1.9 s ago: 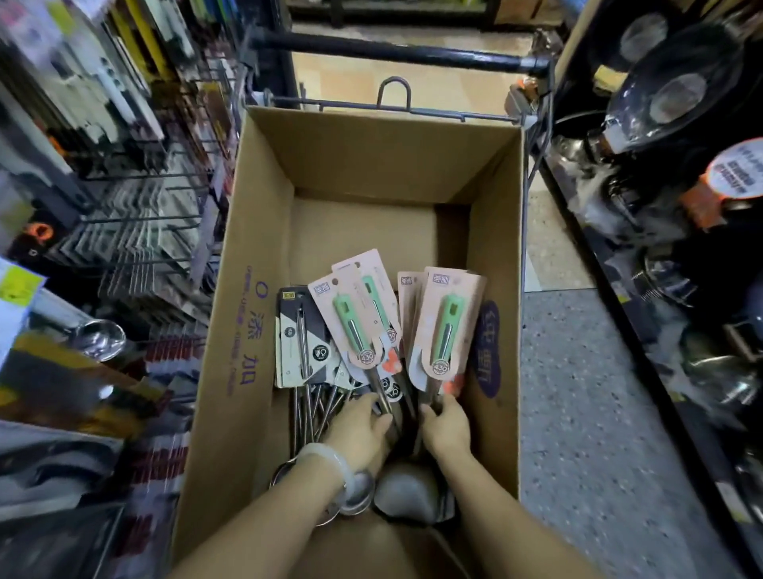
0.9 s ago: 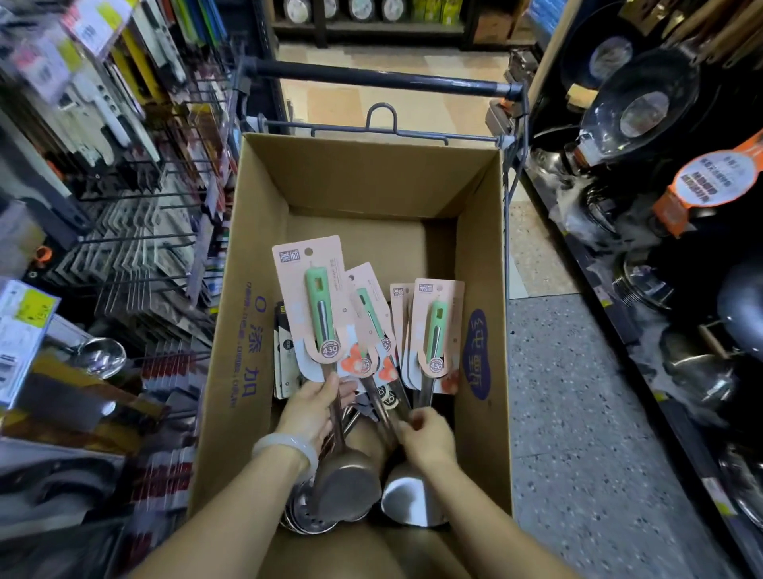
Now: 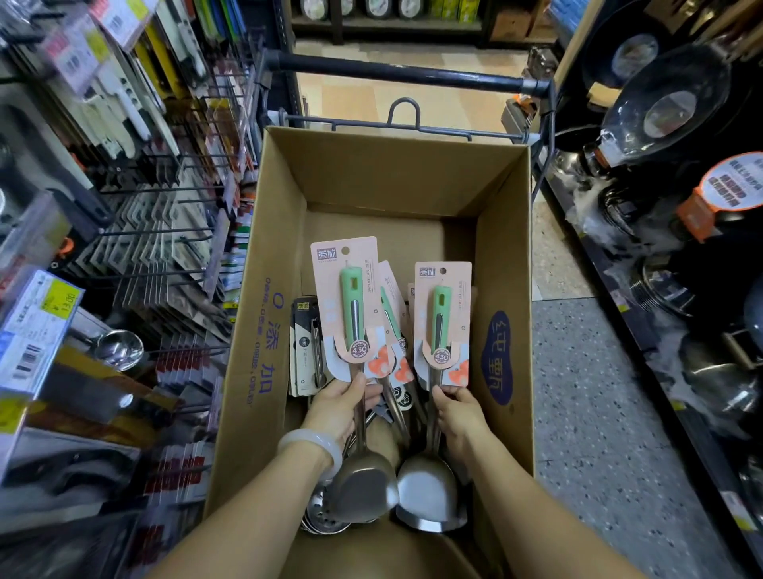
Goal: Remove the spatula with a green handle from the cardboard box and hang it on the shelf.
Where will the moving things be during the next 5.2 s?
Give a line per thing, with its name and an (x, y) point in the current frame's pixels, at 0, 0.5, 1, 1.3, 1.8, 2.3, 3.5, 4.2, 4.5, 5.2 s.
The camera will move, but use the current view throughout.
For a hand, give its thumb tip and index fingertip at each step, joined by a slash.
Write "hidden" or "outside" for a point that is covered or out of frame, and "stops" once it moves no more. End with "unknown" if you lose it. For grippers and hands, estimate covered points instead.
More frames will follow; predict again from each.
green-handled spatula on pink card: (358, 376) (349, 351) outside hidden hidden hidden hidden hidden hidden hidden
green-handled spatula on pink card: (436, 382) (424, 314) (382, 439) hidden hidden hidden hidden hidden hidden hidden
left hand: (365, 376)/(375, 381) (352, 348)/(366, 354) (272, 538)/(307, 520) unknown
right hand: (430, 390)/(429, 391) (420, 323)/(410, 330) (368, 419)/(374, 455) outside unknown

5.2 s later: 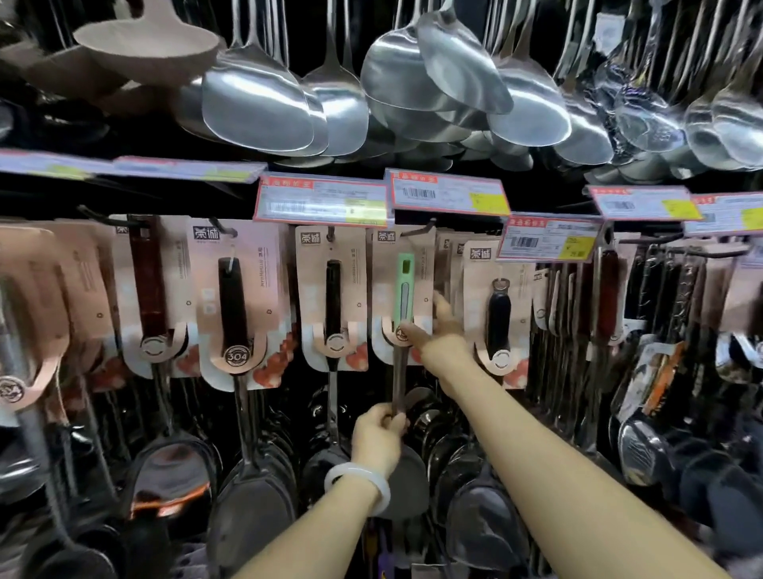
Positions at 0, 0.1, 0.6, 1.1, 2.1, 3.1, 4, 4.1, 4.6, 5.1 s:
green-handled spatula on pink card: (401, 364) (400, 358) (395, 343) (388, 344) hidden hidden hidden hidden hidden hidden
left hand: (401, 415)/(411, 414) (401, 409)/(404, 401) (389, 399)/(392, 391) (431, 480)/(403, 423) outside outside outside outside outside outside
right hand: (401, 321)/(421, 286) (401, 316)/(421, 283) (395, 313)/(420, 283) (422, 439)/(428, 429) outside outside outside outside outside outside

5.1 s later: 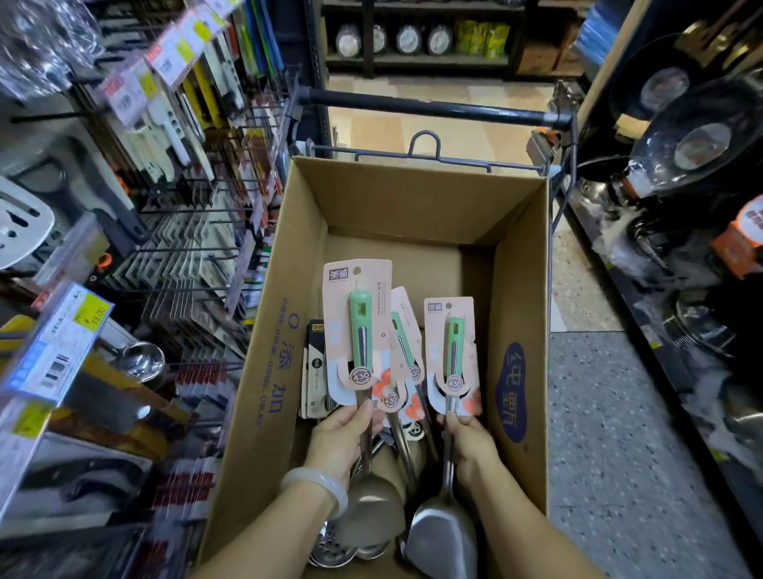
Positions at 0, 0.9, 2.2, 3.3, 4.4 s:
green-handled spatula on pink card: (364, 400) (164, 560) hidden hidden hidden
green-handled spatula on pink card: (452, 412) (357, 417) hidden hidden hidden
left hand: (371, 405)/(381, 406) (202, 538)/(233, 531) unknown
right hand: (444, 416)/(438, 422) (334, 385)/(342, 418) unknown

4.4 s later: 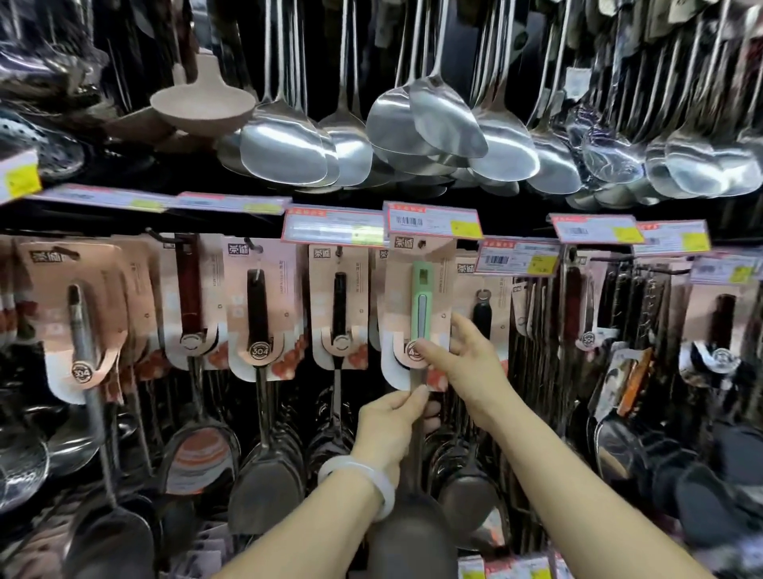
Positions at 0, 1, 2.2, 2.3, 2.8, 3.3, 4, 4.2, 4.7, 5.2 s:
green-handled spatula on pink card: (417, 388) (402, 360) hidden hidden hidden hidden hidden hidden hidden hidden
left hand: (427, 387)/(437, 390) (405, 406)/(406, 402) outside outside outside outside outside outside outside outside
right hand: (415, 345)/(421, 314) (399, 336)/(421, 318) outside outside outside outside outside outside outside outside

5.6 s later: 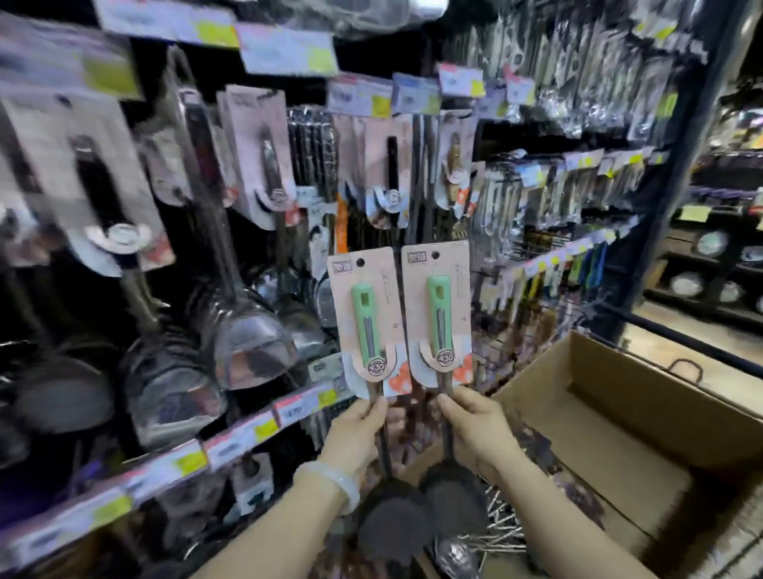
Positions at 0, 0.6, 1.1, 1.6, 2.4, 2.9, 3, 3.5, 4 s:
green-handled spatula on pink card: (377, 392) outside outside outside outside outside outside outside outside
green-handled spatula on pink card: (445, 382) (93, 353) outside outside hidden hidden hidden hidden hidden
left hand: (385, 398)/(397, 402) outside outside outside outside outside outside (10, 284)/(25, 282) (35, 353)/(30, 349)
right hand: (436, 400)/(433, 411) (91, 383)/(71, 395) outside outside outside outside outside outside (116, 351)/(140, 338)

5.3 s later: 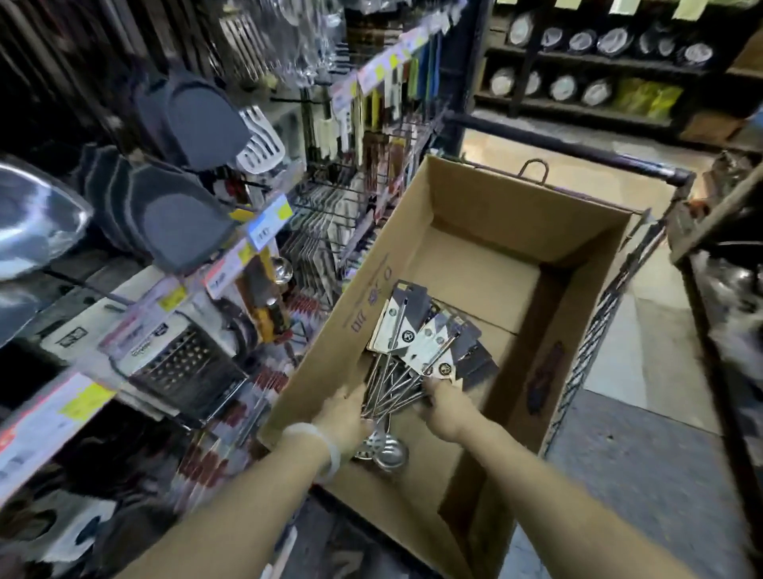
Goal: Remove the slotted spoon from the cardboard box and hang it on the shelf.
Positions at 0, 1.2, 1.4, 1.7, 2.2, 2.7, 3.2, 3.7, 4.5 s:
steel slotted spoon on grey and white card: (381, 370) (385, 353) (375, 360) (371, 358) (371, 354) (383, 350) (383, 340) (350, 353) hidden
steel slotted spoon on grey and white card: (417, 380) (417, 380) (417, 380) (415, 383) (419, 384) (426, 363) (429, 344) (416, 327) hidden
left hand: (372, 421)/(361, 378) (389, 339)/(396, 349) (377, 342)/(386, 350) (374, 343)/(384, 350) (375, 341)/(383, 347) (386, 336)/(395, 345) (385, 324)/(394, 332) (343, 334)/(354, 338) unknown
right hand: (418, 404)/(424, 396) (390, 369)/(390, 365) (406, 395)/(410, 394) (406, 383)/(405, 391) (410, 387)/(407, 387) (419, 363)/(416, 355) (426, 329)/(410, 334) (406, 310)/(401, 327) unknown

